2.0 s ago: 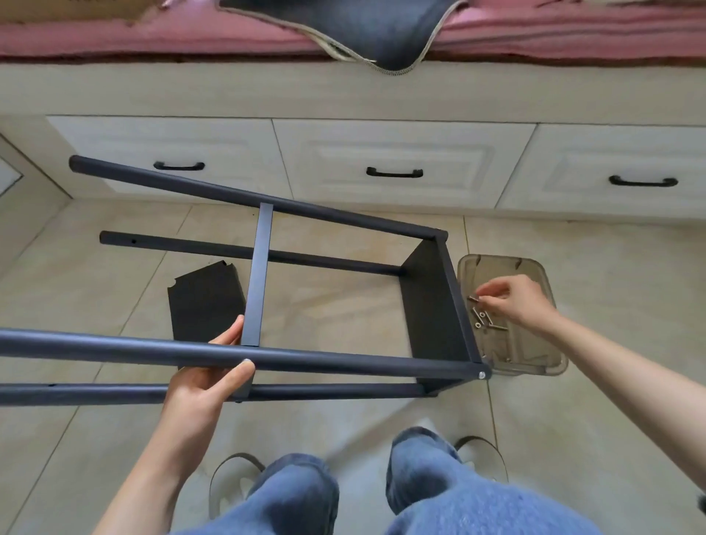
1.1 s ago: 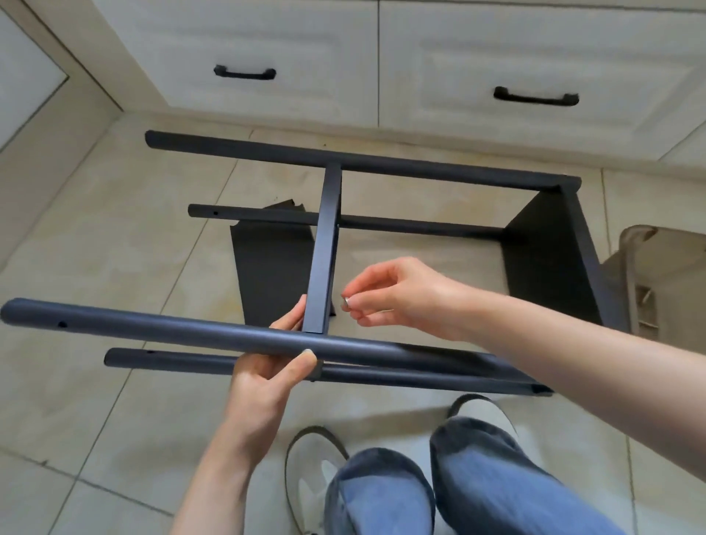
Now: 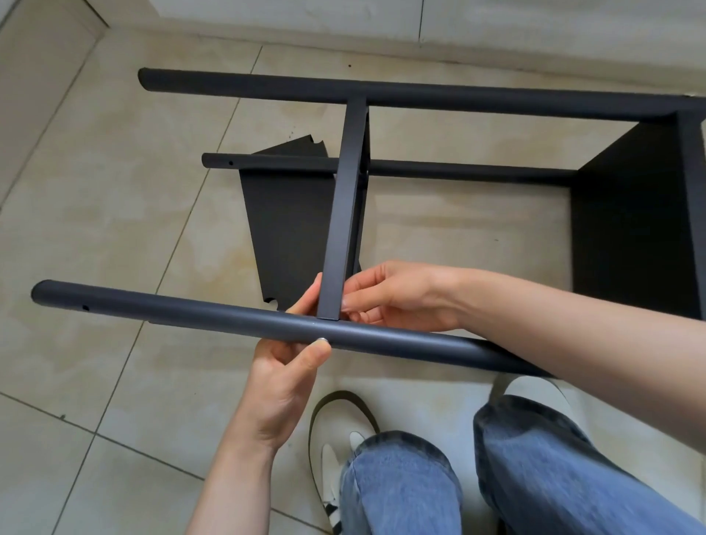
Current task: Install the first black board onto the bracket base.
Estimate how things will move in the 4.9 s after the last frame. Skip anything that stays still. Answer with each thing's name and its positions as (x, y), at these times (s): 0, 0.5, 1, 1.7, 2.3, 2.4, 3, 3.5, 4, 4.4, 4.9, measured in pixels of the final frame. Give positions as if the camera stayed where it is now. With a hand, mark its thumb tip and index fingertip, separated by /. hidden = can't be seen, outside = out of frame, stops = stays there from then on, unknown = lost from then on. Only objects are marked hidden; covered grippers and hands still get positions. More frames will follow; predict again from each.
left hand: (337, 332)/(325, 279) (339, 338)/(327, 283) (340, 341)/(327, 284) (340, 343)/(327, 286) stops
right hand: (338, 308)/(331, 311) (333, 317)/(329, 328) (335, 321)/(331, 332) (328, 317)/(333, 332) (334, 317)/(347, 332) (329, 319)/(344, 335) (324, 320)/(338, 337) (329, 319)/(337, 334) (335, 322)/(332, 333) (329, 321)/(342, 333) (338, 324)/(336, 332)

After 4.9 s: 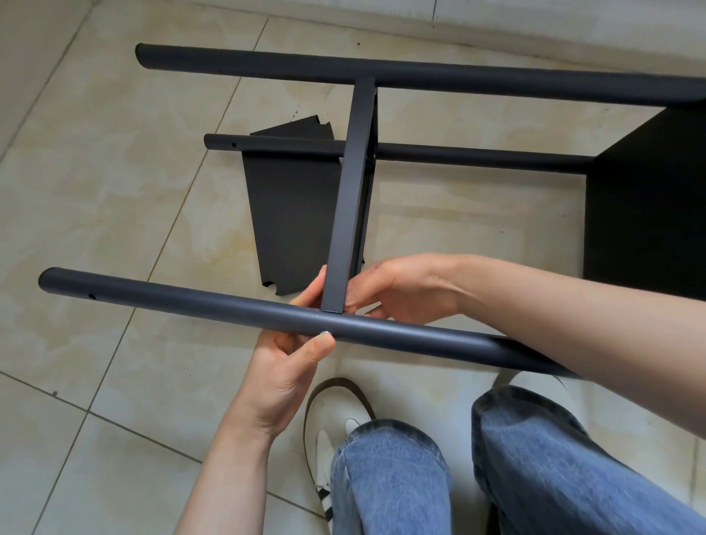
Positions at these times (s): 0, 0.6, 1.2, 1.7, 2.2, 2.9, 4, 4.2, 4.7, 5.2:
black metal shelf rack: (353, 207) (353, 208) (354, 208) (353, 208) (353, 207) (352, 209) (368, 179) (395, 74) hidden hidden
left hand: (347, 332)/(331, 271) (348, 333)/(333, 273) (347, 334)/(333, 271) (346, 333)/(333, 271) (345, 328)/(333, 268) (345, 336)/(332, 273) (327, 286)/(327, 244) (334, 234)/(329, 171) unknown
right hand: (340, 309)/(337, 318) (334, 305)/(331, 323) (336, 306)/(334, 321) (335, 307)/(329, 322) (337, 305)/(333, 317) (344, 299)/(344, 307) (357, 172)/(365, 158) (400, 72)/(384, 74) unknown

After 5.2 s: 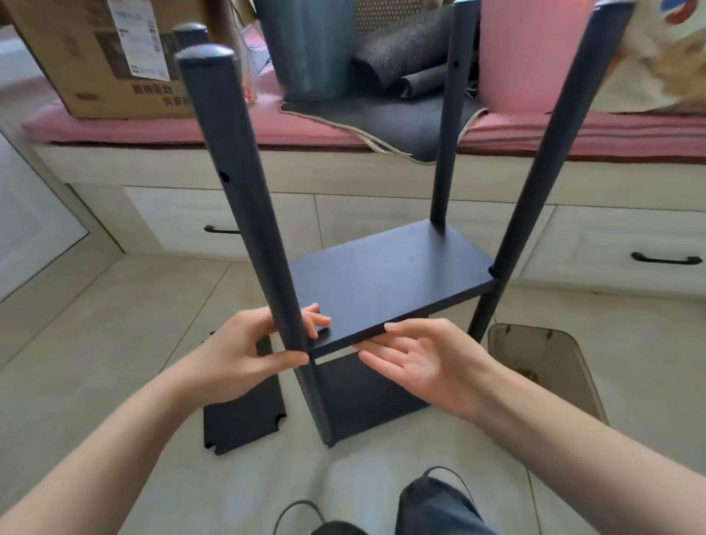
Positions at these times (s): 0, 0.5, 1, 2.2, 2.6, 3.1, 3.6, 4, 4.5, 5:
black metal shelf rack: (384, 281) (379, 284) (385, 283) (364, 293) (370, 274) (393, 268) (401, 270) (411, 269) (397, 269) (397, 276)
silver bolt: hidden hidden hidden hidden hidden hidden hidden hidden (532, 353) (497, 357)
left hand: (306, 358)/(317, 340) (302, 350)/(287, 307) (331, 370)/(283, 312) (423, 359)/(365, 302) (419, 340)/(405, 291) (469, 349)/(445, 306) (463, 341)/(449, 302) (464, 340)/(451, 302) (465, 342)/(443, 310) (449, 341)/(441, 315)
right hand: (381, 338)/(361, 319) (471, 337)/(465, 335) (500, 262)/(498, 254) (455, 356)/(446, 349) (468, 335)/(458, 332) (542, 404)/(537, 403) (508, 381)/(512, 385) (510, 381)/(508, 383) (529, 358)/(538, 357) (494, 374)/(519, 377)

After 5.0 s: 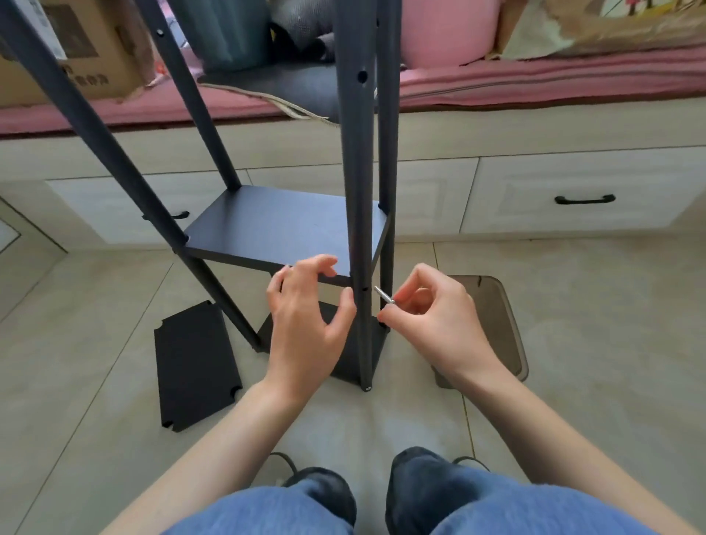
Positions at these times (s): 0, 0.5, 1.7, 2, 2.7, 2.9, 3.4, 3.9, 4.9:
black metal shelf rack: (287, 232) (274, 236) (274, 236) (274, 235) (287, 251) stops
silver bolt: (384, 296) (371, 302) (366, 296) (364, 295) (404, 294) stops
left hand: (343, 287)/(334, 264) (331, 276)/(333, 283) (344, 267)/(360, 273) (349, 269)/(361, 272) (382, 277)/(390, 277) (380, 274)/(388, 278) (381, 273)/(388, 280) (371, 271)/(378, 286) (368, 270)/(387, 285)
right hand: (384, 311)/(401, 310) (369, 318)/(388, 319) (360, 305)/(375, 305) (362, 301)/(369, 302) (404, 295)/(409, 295) (402, 296)/(411, 298) (408, 308)/(423, 304) (401, 301)/(416, 305) (402, 301)/(416, 304)

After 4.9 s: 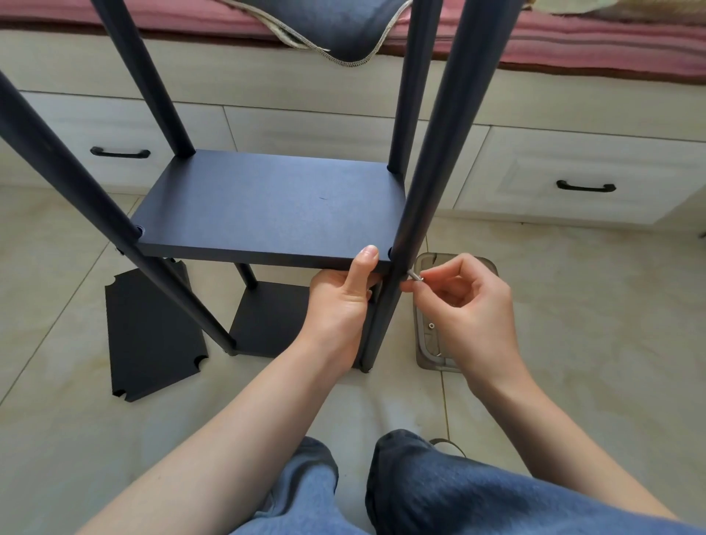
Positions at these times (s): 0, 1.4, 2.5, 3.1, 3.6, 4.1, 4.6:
black metal shelf rack: (276, 206) (277, 207) (261, 215) (245, 228) (247, 222) (248, 221) (214, 214)
left hand: (371, 241)/(390, 261) (371, 243)/(388, 262) (337, 268)/(363, 279) (338, 352)/(334, 272) (347, 332)/(344, 280) (344, 330)/(355, 266) (311, 303)/(316, 218)
right hand: (409, 281)/(425, 287) (409, 274)/(416, 278) (363, 306)/(367, 226) (332, 332)/(346, 245) (361, 250)/(354, 263) (344, 258)/(337, 268) (324, 232)/(302, 243)

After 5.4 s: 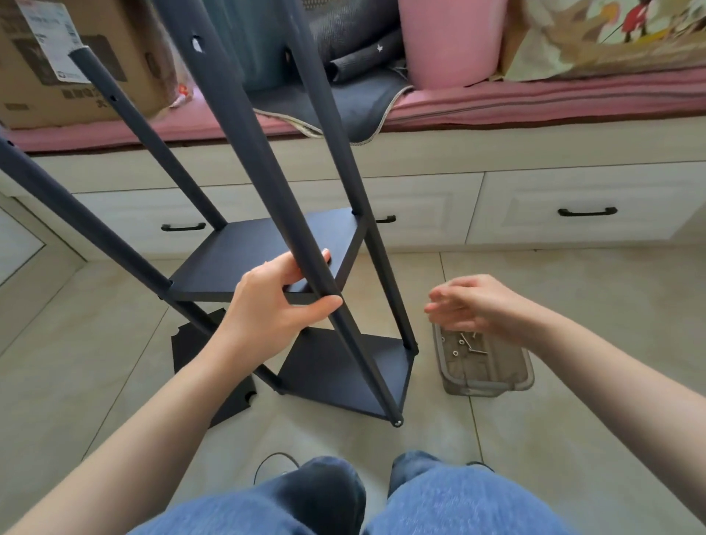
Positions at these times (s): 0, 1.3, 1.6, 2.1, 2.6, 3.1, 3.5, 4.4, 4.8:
black metal shelf rack: (270, 254) (301, 236) (285, 240) (219, 256) (120, 272) (94, 285) (125, 328) (117, 372) (117, 375)
small silver nut: hidden hidden hidden (396, 317) (337, 310) (277, 304) (230, 299) (153, 374) (150, 385)
left hand: (338, 298)/(331, 261) (348, 267)/(336, 234) (338, 265)/(323, 232) (281, 278)/(271, 238) (154, 295)/(145, 258) (99, 287)/(93, 266) (118, 327)/(119, 313) (109, 408)/(114, 398) (108, 410)/(112, 401)
right hand: (436, 290)/(430, 298) (456, 345)/(458, 346) (452, 342)/(456, 340) (399, 319)/(395, 317) (280, 297)/(276, 296) (226, 293)/(223, 293) (228, 299)/(227, 297) (158, 372)/(153, 374) (152, 384)/(142, 391)

